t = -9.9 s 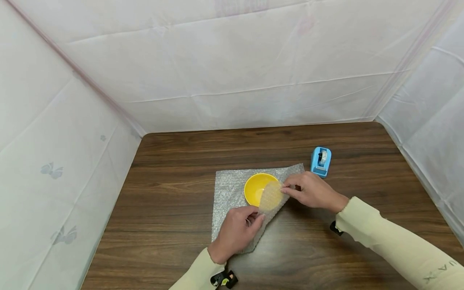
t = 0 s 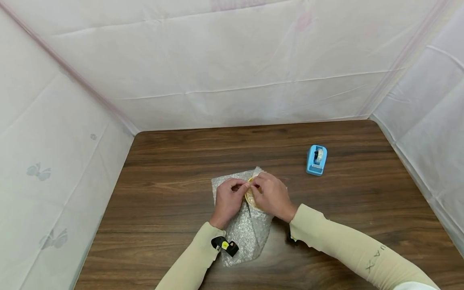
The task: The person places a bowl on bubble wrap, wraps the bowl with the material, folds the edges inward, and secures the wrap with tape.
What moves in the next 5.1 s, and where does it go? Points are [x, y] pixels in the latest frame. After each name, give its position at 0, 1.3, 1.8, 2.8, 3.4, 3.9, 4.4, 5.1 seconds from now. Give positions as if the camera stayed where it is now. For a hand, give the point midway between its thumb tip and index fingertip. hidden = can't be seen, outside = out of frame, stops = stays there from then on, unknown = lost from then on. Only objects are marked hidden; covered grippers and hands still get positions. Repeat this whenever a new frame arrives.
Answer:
right hand: [245, 188] [246, 188] [246, 189] [264, 194] [269, 202] [271, 203] [271, 204] [271, 186]

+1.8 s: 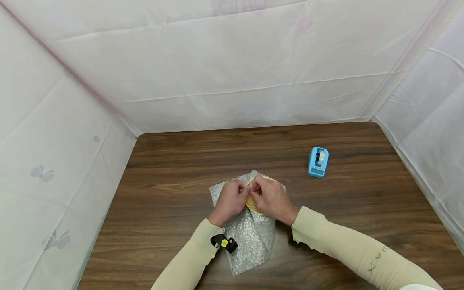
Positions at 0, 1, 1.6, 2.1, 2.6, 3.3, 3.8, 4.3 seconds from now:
right hand: [248, 191] [265, 196] [271, 204] [273, 205] [272, 206] [273, 188] stops

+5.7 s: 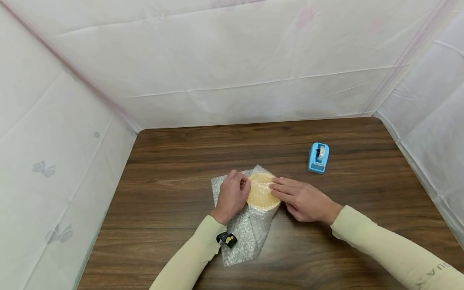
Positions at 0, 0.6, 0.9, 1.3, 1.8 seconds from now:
left hand: [242, 183] [242, 183] [243, 183] [235, 177] [207, 177]

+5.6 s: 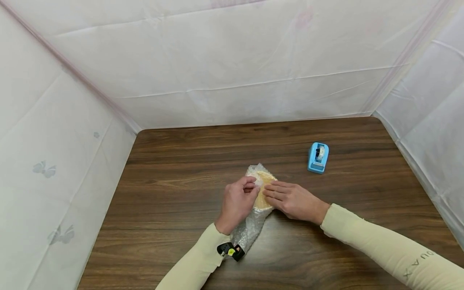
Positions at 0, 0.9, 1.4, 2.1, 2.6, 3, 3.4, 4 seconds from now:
left hand: [253, 184] [255, 187] [256, 187] [254, 188] [255, 188] [257, 189] [258, 192] [258, 197]

